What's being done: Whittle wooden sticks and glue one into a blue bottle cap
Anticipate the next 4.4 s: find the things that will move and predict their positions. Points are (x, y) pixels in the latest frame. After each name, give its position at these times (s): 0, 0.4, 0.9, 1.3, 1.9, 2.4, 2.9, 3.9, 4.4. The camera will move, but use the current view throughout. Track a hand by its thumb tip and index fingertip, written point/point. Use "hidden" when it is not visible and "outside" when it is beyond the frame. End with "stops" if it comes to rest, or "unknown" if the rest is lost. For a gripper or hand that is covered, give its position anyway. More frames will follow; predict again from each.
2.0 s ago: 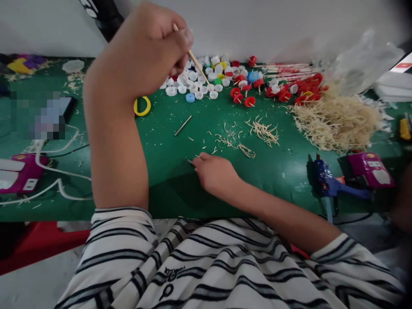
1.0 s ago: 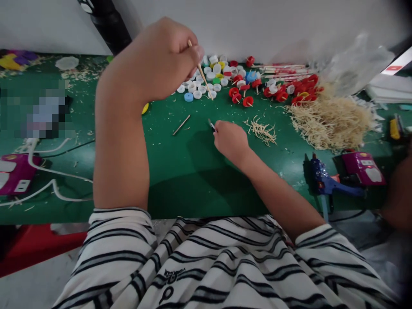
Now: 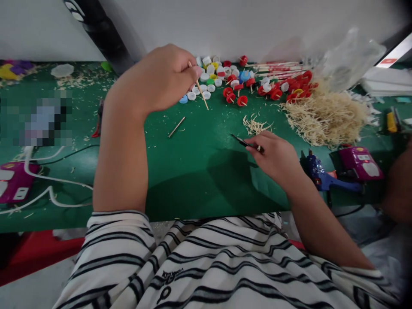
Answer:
thin wooden stick: (200, 88) (201, 89) (200, 88) (199, 87) (202, 92) (200, 92) (202, 99) (213, 124) (207, 114)
slim utility knife: (247, 143) (257, 152) (238, 122) (239, 122) (237, 125) (237, 124) (238, 121) (224, 128) (246, 126)
left hand: (199, 74)/(186, 94) (200, 76)/(187, 94) (199, 76)/(186, 94) (197, 74)/(186, 95) (200, 77)/(189, 97) (198, 79)/(189, 98) (202, 88)/(191, 103) (216, 113)/(209, 115) (209, 96)/(200, 107)
right hand: (251, 147)/(245, 145) (260, 155)/(253, 153) (243, 126)/(236, 123) (247, 122)/(241, 123) (245, 123)/(238, 125) (243, 122)/(236, 124) (246, 121)/(239, 122) (234, 132)/(229, 133) (242, 127)/(244, 131)

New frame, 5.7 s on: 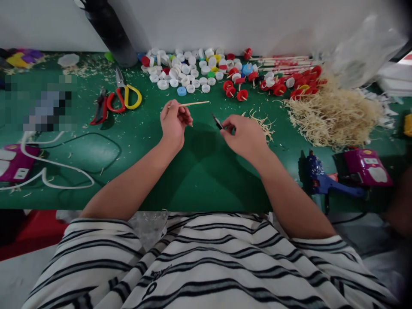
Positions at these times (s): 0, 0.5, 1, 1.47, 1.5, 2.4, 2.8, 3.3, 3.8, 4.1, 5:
thin wooden stick: (191, 104) (201, 106) (187, 100) (193, 105) (193, 105) (198, 110) (201, 115) (207, 124) (209, 126) (208, 126) (208, 115)
slim utility knife: (220, 125) (227, 120) (214, 132) (214, 127) (210, 126) (237, 114) (242, 119) (250, 115) (240, 120) (244, 129) (221, 134)
left hand: (174, 88)/(181, 111) (175, 86)/(187, 113) (159, 89)/(174, 113) (167, 89)/(177, 112) (168, 88)/(177, 112) (176, 95)/(186, 117) (189, 98)/(190, 122) (205, 111)/(196, 129) (209, 116)/(199, 131) (208, 116)/(199, 130) (202, 116)/(198, 117)
right hand: (224, 129)/(222, 128) (225, 120)/(221, 119) (219, 137)/(216, 138) (219, 132)/(216, 128) (216, 132)/(212, 126) (239, 122)/(237, 116) (244, 126)/(238, 122) (254, 120)/(249, 113) (243, 125)/(237, 118) (243, 130)/(238, 126) (226, 141)/(219, 126)

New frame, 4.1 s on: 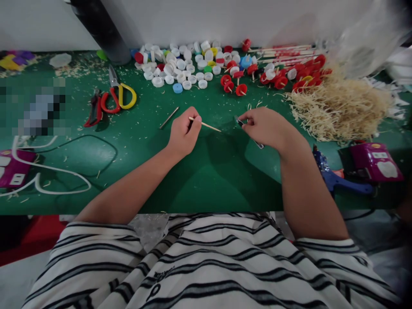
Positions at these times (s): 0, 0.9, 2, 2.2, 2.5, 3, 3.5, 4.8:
thin wooden stick: (205, 124) (205, 113) (191, 119) (185, 128) (190, 120) (203, 121) (207, 127) (200, 128)
slim utility knife: (243, 126) (220, 132) (217, 126) (218, 128) (220, 131) (212, 129) (215, 124) (204, 133)
left hand: (205, 114)/(196, 129) (198, 114)/(195, 115) (190, 101)/(181, 111) (198, 105)/(188, 104) (195, 102)/(190, 99) (203, 110)/(197, 106) (207, 111)/(199, 110) (204, 111)/(196, 111)
right hand: (243, 127)/(238, 123) (226, 139)/(218, 123) (223, 132)/(210, 120) (224, 132)/(210, 123) (219, 133)/(210, 128) (211, 131)/(212, 131) (214, 127)/(216, 128) (204, 131)/(211, 133)

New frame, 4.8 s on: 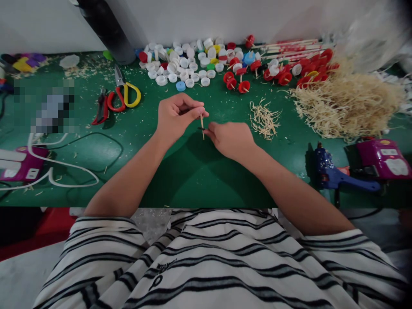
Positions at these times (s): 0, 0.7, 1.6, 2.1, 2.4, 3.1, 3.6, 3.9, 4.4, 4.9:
slim utility knife: (206, 130) (204, 128) (207, 133) (208, 135) (209, 139) (205, 124) (205, 126) (208, 130) (205, 124) (205, 135)
right hand: (206, 128)/(213, 130) (205, 129)/(212, 130) (209, 134)/(214, 136) (211, 137)/(216, 139) (212, 138)/(217, 141) (207, 126)/(214, 127) (208, 129)/(214, 129) (210, 132)/(215, 134) (206, 126)/(213, 127) (206, 135)/(212, 134)

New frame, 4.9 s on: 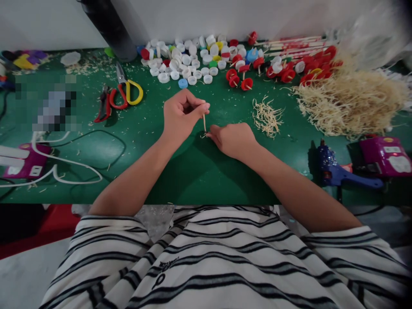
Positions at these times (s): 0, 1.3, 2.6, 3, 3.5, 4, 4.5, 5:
slim utility knife: (208, 133) (208, 124) (211, 132) (212, 127) (209, 126) (210, 133) (211, 134) (210, 129)

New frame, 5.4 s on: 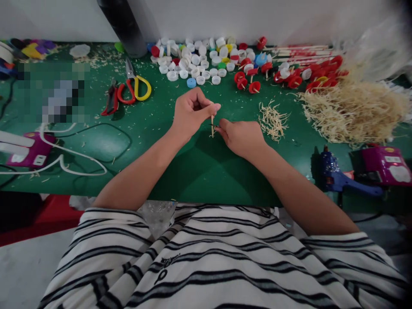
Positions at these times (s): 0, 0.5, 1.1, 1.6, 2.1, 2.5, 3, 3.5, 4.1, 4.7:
slim utility knife: (216, 127) (216, 128) (217, 133) (218, 127) (217, 129) (216, 132) (216, 136) (217, 135) (218, 140) (217, 134)
right hand: (217, 128)/(222, 127) (218, 132)/(222, 131) (220, 135)/(225, 136) (220, 129)/(225, 129) (218, 130)/(223, 129) (217, 134)/(222, 134) (219, 137)/(222, 137) (220, 137)/(222, 139) (223, 140)/(226, 145) (219, 135)/(224, 138)

